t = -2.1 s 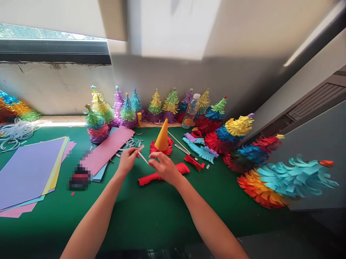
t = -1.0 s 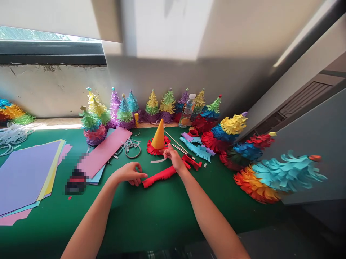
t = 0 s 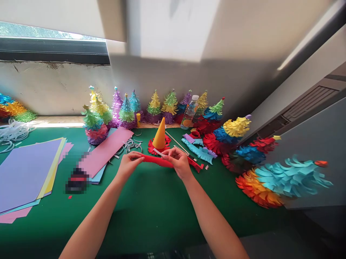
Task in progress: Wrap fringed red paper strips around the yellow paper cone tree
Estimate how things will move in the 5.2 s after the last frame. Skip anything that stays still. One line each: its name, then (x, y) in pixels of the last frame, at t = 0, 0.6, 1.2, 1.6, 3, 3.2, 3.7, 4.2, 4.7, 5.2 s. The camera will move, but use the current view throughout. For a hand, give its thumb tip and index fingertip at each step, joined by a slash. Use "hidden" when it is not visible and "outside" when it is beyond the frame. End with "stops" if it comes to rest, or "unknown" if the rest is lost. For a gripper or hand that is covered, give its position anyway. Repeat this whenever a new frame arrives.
long red fringed paper strip: (161, 162) (180, 165) (178, 156) (178, 156) (168, 150) (166, 151) (166, 150) (167, 155) (163, 160) (157, 167)
white tape piece: (159, 153) (154, 160) (155, 159) (156, 159) (157, 157) (154, 156) (156, 157) (157, 159) (153, 160) (143, 165)
left hand: (146, 158)/(145, 160) (150, 161)/(148, 156) (153, 161)/(151, 158) (153, 162)/(151, 158) (151, 160)/(149, 157) (149, 159)/(148, 155) (152, 161)/(153, 156) (153, 163)/(153, 156) (146, 160)/(149, 158) (132, 160)/(137, 160)
right hand: (164, 156)/(170, 157) (155, 160)/(164, 158) (155, 159)/(165, 157) (155, 159)/(165, 158) (157, 157)/(164, 157) (160, 153)/(162, 155) (160, 153)/(161, 155) (175, 147)/(178, 144) (161, 158)/(160, 159) (166, 165)/(161, 166)

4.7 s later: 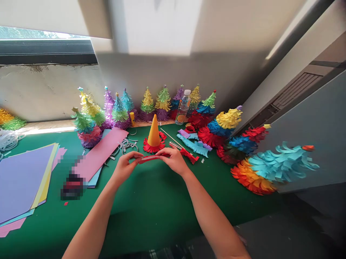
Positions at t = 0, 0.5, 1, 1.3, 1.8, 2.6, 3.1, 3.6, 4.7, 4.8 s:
long red fringed paper strip: (154, 158) (151, 166) (150, 174) (150, 174) (150, 174) (150, 174) (150, 174) (150, 174) (149, 176) (148, 176)
thin white tape roll: (130, 150) (130, 150) (127, 148) (139, 147) (144, 151) (143, 152) (136, 148) (136, 149) (131, 153) (130, 153)
white tape piece: (148, 158) (139, 164) hidden hidden hidden hidden hidden hidden hidden hidden
left hand: (141, 159)/(144, 157) (128, 160)/(133, 159) (127, 155)/(130, 156) (139, 156)/(142, 156) (147, 161)/(150, 161) (145, 161)/(150, 161) (136, 158)/(144, 153) (138, 155)/(142, 152) (134, 159)/(137, 155) (140, 162)/(142, 160)
right hand: (156, 155)/(155, 157) (162, 162)/(157, 164) (156, 161)/(153, 158) (152, 156)/(152, 149) (152, 157)/(153, 154) (155, 153)/(156, 154) (155, 155)/(152, 156) (150, 163)/(146, 165) (161, 174)/(151, 161) (161, 172)/(151, 161)

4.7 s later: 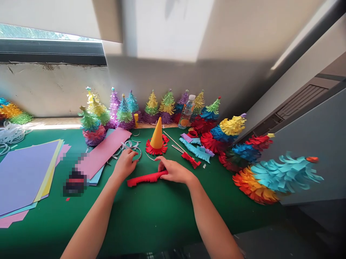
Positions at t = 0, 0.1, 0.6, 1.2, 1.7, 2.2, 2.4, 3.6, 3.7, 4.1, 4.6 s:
long red fringed paper strip: (151, 178) (150, 177) (149, 169) (149, 163) (149, 163) (148, 168) (148, 168) (147, 172) (147, 172) (150, 167) (150, 167)
white tape piece: hidden hidden hidden (133, 177) (137, 179) (138, 181) stops
white tape piece: (151, 158) (150, 158) (150, 153) (160, 156) (157, 160) (153, 163) stops
left hand: (137, 159)/(139, 156) (142, 163)/(144, 161) (149, 168)/(150, 166) (148, 166)/(148, 162) (148, 169)/(150, 159) (152, 170)/(153, 160) (152, 170)/(153, 160) (154, 169)/(152, 162) (155, 168)/(153, 162) (155, 168)/(153, 157) (155, 168)/(154, 155)
right hand: (162, 176)/(154, 163) (162, 174)/(153, 163) (160, 166)/(153, 158) (164, 157)/(170, 159) (157, 162)/(164, 155) (152, 164)/(159, 157) (152, 165)/(159, 158) (151, 165)/(154, 161) (151, 165)/(154, 161) (157, 159)/(158, 156) (158, 155)/(158, 157)

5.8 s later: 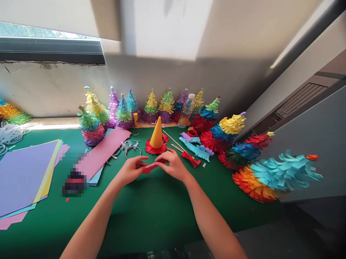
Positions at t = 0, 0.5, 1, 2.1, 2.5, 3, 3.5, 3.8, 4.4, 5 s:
long red fringed paper strip: (149, 168) (146, 176) (149, 171) (149, 171) (149, 171) (143, 173) (145, 180) (142, 176) (144, 169) (137, 182)
thin white tape roll: (134, 153) (134, 153) (141, 150) (146, 153) (143, 153) (125, 146) (124, 150) stops
white tape piece: hidden (129, 176) hidden hidden hidden hidden hidden hidden (126, 185) (123, 196)
white tape piece: (150, 165) (148, 172) hidden hidden hidden hidden hidden (148, 164) (144, 166) (139, 176)
white tape piece: hidden hidden hidden hidden (150, 160) (150, 170) (154, 154) (153, 153) (163, 147) (154, 151)
left hand: (146, 169)/(150, 159) (133, 159)/(136, 156) (142, 159)/(144, 160) (146, 164)/(155, 160) (145, 158)/(149, 157) (128, 148)/(131, 145) (142, 160)/(143, 157) (148, 168)/(148, 165) (149, 164)/(149, 162) (151, 166)/(149, 163)
right hand: (157, 162)/(156, 163) (157, 169)/(155, 170) (153, 161)/(152, 155) (157, 158)/(156, 159) (156, 161)/(153, 163) (157, 169)/(156, 171) (161, 165)/(151, 155) (160, 161)/(151, 155) (160, 158)/(164, 142) (157, 162)/(157, 154)

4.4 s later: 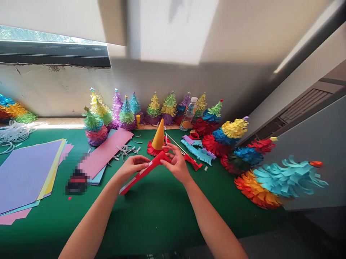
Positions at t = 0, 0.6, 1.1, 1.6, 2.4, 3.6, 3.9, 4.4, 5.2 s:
long red fringed paper strip: (146, 170) (139, 183) (138, 185) (139, 185) (140, 184) (142, 182) (146, 179) (142, 182) (142, 183)
white tape piece: (128, 186) (124, 196) (126, 196) hidden hidden hidden hidden hidden hidden
white tape piece: (145, 168) (141, 177) (141, 179) hidden hidden hidden hidden hidden hidden
white tape piece: (165, 149) (156, 152) (156, 166) stops
left hand: (150, 166)/(150, 163) (152, 168)/(150, 164) (154, 167)/(153, 170) (154, 168)/(152, 171) (152, 168)/(152, 172) (156, 166)/(152, 171) (157, 167)/(151, 172) (155, 168)/(144, 174) (156, 167)/(150, 165)
right hand: (161, 160)/(166, 144) (159, 163)/(158, 156) (159, 163)/(161, 166) (158, 163)/(159, 163) (157, 163)/(159, 164) (157, 163)/(161, 156) (157, 163)/(161, 156) (159, 162)/(163, 156) (156, 165)/(160, 158)

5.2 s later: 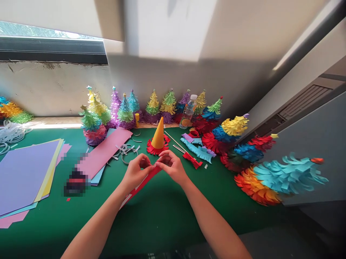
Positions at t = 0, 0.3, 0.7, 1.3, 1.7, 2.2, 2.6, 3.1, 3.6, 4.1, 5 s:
long red fringed paper strip: (143, 183) (144, 177) (159, 156) (160, 162) (158, 165) (160, 162) (160, 161) (164, 154) stops
white tape piece: hidden (144, 173) (163, 152) hidden hidden hidden hidden hidden hidden hidden hidden
white tape piece: (154, 165) (158, 161) (178, 146) hidden hidden hidden hidden hidden hidden hidden hidden
left hand: (156, 167)/(150, 164) (152, 164)/(149, 164) (146, 161)/(144, 161) (152, 165)/(152, 164) (151, 167)/(153, 163) (149, 162)/(150, 162) (150, 163)/(149, 161) (154, 165)/(148, 158) stops
right hand: (157, 164)/(160, 157) (160, 159)/(162, 153) (180, 146)/(183, 143) (161, 160)/(159, 157) (162, 161)/(159, 163) (164, 156)/(160, 159) (164, 156)/(160, 158) (154, 165)/(154, 169) stops

